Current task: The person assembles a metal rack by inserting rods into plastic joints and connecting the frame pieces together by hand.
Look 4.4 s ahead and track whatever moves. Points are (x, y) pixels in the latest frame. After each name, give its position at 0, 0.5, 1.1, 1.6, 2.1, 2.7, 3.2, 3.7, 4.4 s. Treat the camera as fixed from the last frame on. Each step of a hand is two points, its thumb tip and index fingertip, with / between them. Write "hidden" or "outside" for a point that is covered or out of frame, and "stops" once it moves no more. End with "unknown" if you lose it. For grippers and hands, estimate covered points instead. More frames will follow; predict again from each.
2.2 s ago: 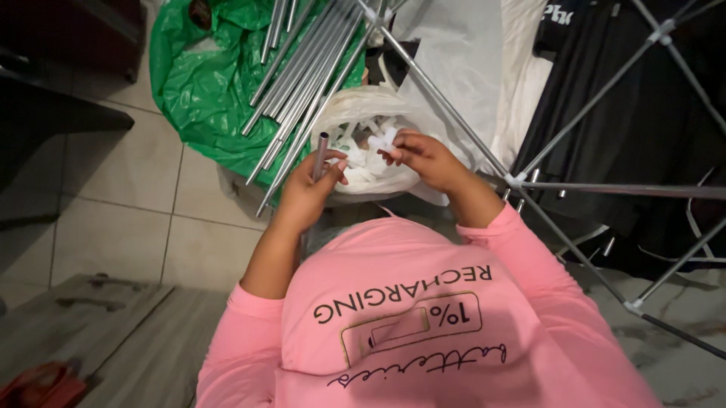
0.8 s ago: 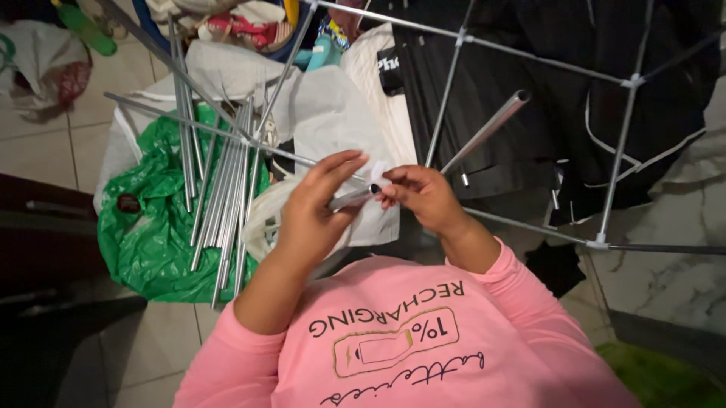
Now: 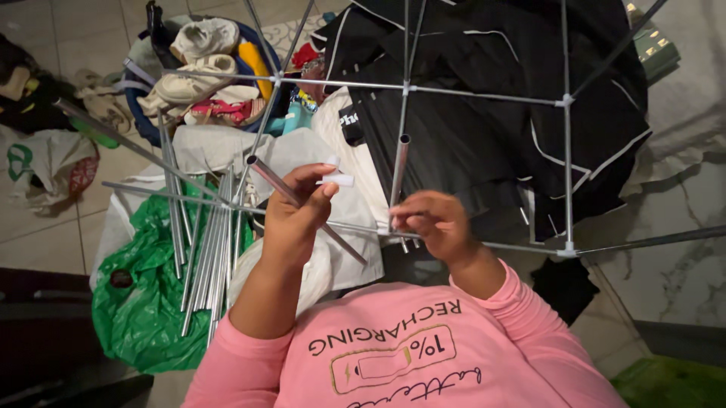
silver metal rod: (306, 211) (323, 187) (335, 179) (336, 180) (338, 181) (339, 179) (350, 186) (370, 134) (410, 139)
white plastic connector: (337, 178) (357, 147) (391, 151) (388, 156) (392, 152) (398, 157) (410, 168) (422, 168) (422, 168)
left hand: (331, 192)/(328, 171) (347, 165)/(340, 139) (377, 170)/(377, 146) (372, 172)/(372, 150) (379, 174)/(375, 150) (378, 179)/(377, 159) (389, 187)/(396, 175) (397, 151)/(403, 135) (436, 150)/(418, 155)
right hand: (411, 218)/(396, 208) (382, 191)/(381, 163) (378, 195)/(370, 195) (374, 197)/(365, 194) (373, 196)/(373, 200) (370, 200)/(366, 203) (378, 204)/(375, 203) (375, 203)/(368, 195) (389, 206)/(378, 210)

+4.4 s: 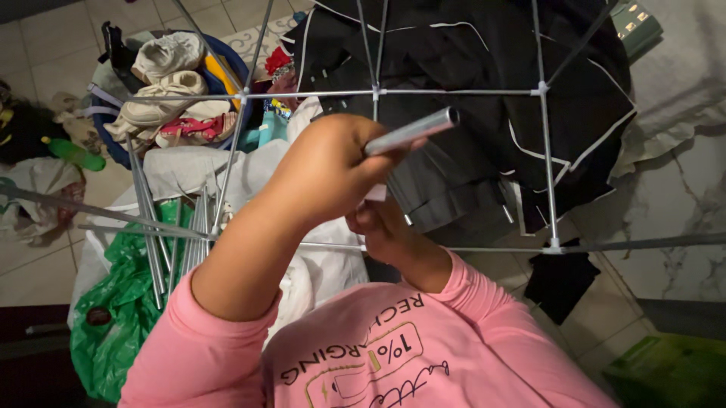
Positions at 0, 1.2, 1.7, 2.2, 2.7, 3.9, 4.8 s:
silver metal rod: (370, 148) (361, 143) (334, 203) (469, 218) (515, 152) (512, 154) (555, 184)
white plastic connector: (374, 192) (374, 192) (374, 192) (374, 192) (349, 159) (341, 178) (355, 202)
left hand: (396, 158)/(381, 163) (377, 146)/(365, 152) (413, 195)/(425, 117) (443, 283)/(465, 240) (326, 148)/(347, 117) (300, 182)/(346, 152) (331, 186)/(354, 202)
right hand: (363, 215)/(355, 218) (363, 215)/(353, 227) (433, 240)/(439, 164) (668, 207)/(640, 187) (664, 169)/(639, 154) (656, 144)/(622, 135) (693, 162)/(613, 195)

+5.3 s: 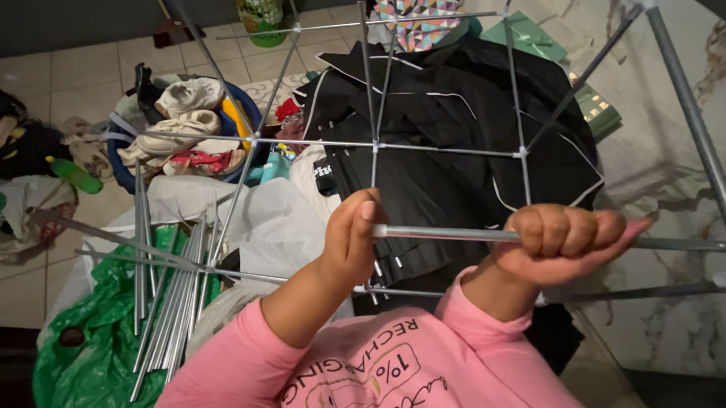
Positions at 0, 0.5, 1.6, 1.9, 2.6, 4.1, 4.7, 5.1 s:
silver metal rod: (550, 238) (548, 239) (528, 267) (523, 258) (526, 204) (555, 242) (539, 249) (545, 254)
white plastic connector: (375, 230) (375, 230) (380, 261) (382, 245) hidden (514, 243) stops
left hand: (365, 206)/(374, 226) (363, 204)/(380, 227) (378, 233)/(385, 252) (381, 223)/(378, 240) (396, 190)/(391, 174) (672, 271)/(701, 234) (662, 275)/(665, 264) (677, 275)/(677, 269)
right hand: (648, 226)/(591, 248) (613, 224)/(557, 245) (597, 270)/(530, 287) (584, 240)/(530, 268) (587, 312)/(569, 281) outside outside/(723, 253) outside

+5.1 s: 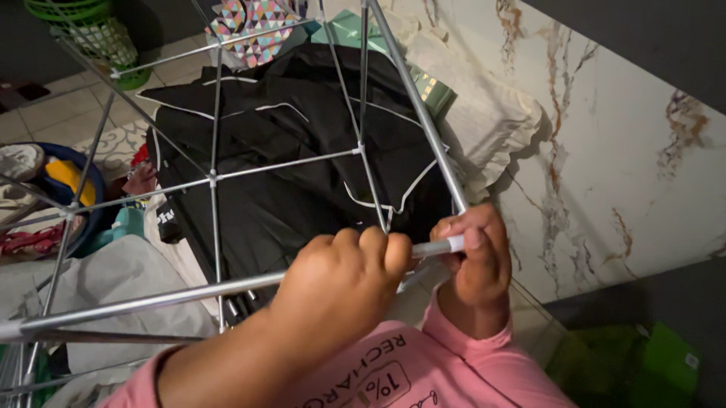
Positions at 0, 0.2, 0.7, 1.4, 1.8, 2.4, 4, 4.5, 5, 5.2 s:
silver metal rod: (233, 287) (235, 288) (228, 303) (225, 360) (277, 348) (291, 322) hidden (366, 261) (346, 245) (375, 267)
white plastic connector: (9, 330) (9, 330) outside outside outside outside hidden (183, 263) (111, 223) (72, 201)
metal rack frame: (213, 177) (213, 177) (204, 189) (212, 189) (220, 186) (217, 186) hidden (239, 192) (238, 102) (258, 111)
left hand: (391, 266)/(380, 261) (391, 272)/(385, 259) (357, 340)/(352, 311) (109, 371)/(190, 367) (184, 366)/(251, 376) (214, 349)/(268, 356) (163, 381)/(148, 347) outside/(175, 403) (38, 282)/(41, 261) (48, 229)/(46, 211)
right hand: (478, 234)/(458, 231) (471, 231)/(456, 230) (484, 265)/(447, 232) (438, 337)/(456, 331) (470, 288)/(481, 294) (467, 273)/(482, 263) unknown

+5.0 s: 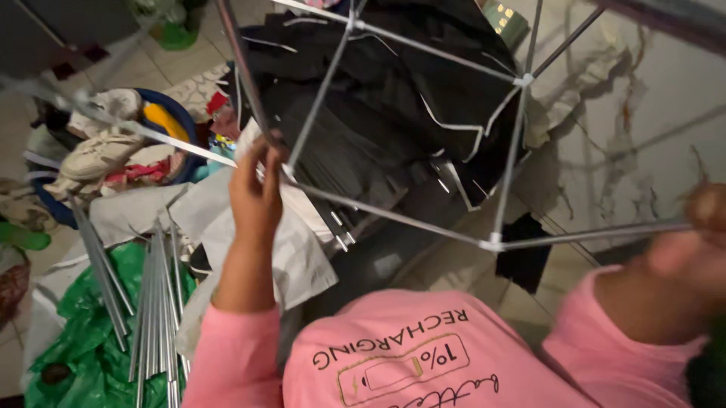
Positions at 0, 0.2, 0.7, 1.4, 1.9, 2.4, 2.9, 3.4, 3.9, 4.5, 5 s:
silver metal rod: (669, 19) (660, 59) (326, 60) (224, 121) (155, 119) (74, 73) (88, 110) (113, 111) (99, 113) hidden hidden
white plastic connector: (334, 102) (318, 76) outside (154, 24) outside outside outside outside hidden hidden hidden
metal rack frame: (355, 28) (373, 41) (378, 48) (367, 72) (360, 80) (391, 91) (372, 90) (380, 91) (382, 86) (395, 61) (372, 35)
left hand: (275, 154)/(273, 139) (267, 117)/(262, 103) (387, 234)/(368, 178) (310, 217)/(311, 206) (215, 232)/(220, 236) (10, 169)/(16, 144) (410, 181)/(398, 135) (400, 184)/(404, 145) (358, 192)/(337, 156) (395, 197)/(378, 177) (379, 189)/(360, 162)
right hand: outside (716, 199)/(699, 186) (398, 193)/(393, 186) (428, 151)/(436, 135) (525, 86)/(559, 46) (453, 145)/(496, 105) (412, 178)/(424, 133) (676, 132)/(652, 120) (653, 102)/(611, 101) outside outside

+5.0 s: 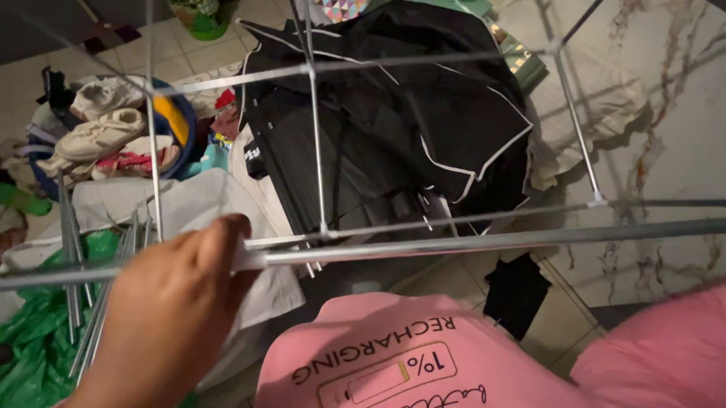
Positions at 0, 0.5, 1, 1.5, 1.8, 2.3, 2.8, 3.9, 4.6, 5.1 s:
silver metal rod: hidden hidden (21, 181) (41, 250) (51, 250) (47, 229) (49, 223) (47, 229) (110, 205) (92, 222)
metal rack frame: (312, 70) (317, 104) (326, 112) (314, 110) (309, 112) (308, 110) (307, 112) (290, 119) (308, 113) (298, 120)
left hand: (254, 266)/(234, 232) (292, 226)/(292, 211) (326, 241)/(323, 228) (337, 252)/(322, 232) (336, 255)/(324, 231) (324, 247)/(317, 228) (322, 248)/(315, 235) (307, 259)/(297, 236) (217, 319)/(210, 312) (215, 310)/(211, 303)
right hand: outside (686, 166)/(683, 166) (583, 206)/(583, 202) (549, 202)/(546, 196) (548, 190)/(546, 188) (558, 200)/(561, 194) (560, 213)/(570, 206) (490, 200)/(505, 189) (380, 242)/(377, 233) (365, 254)/(363, 244)

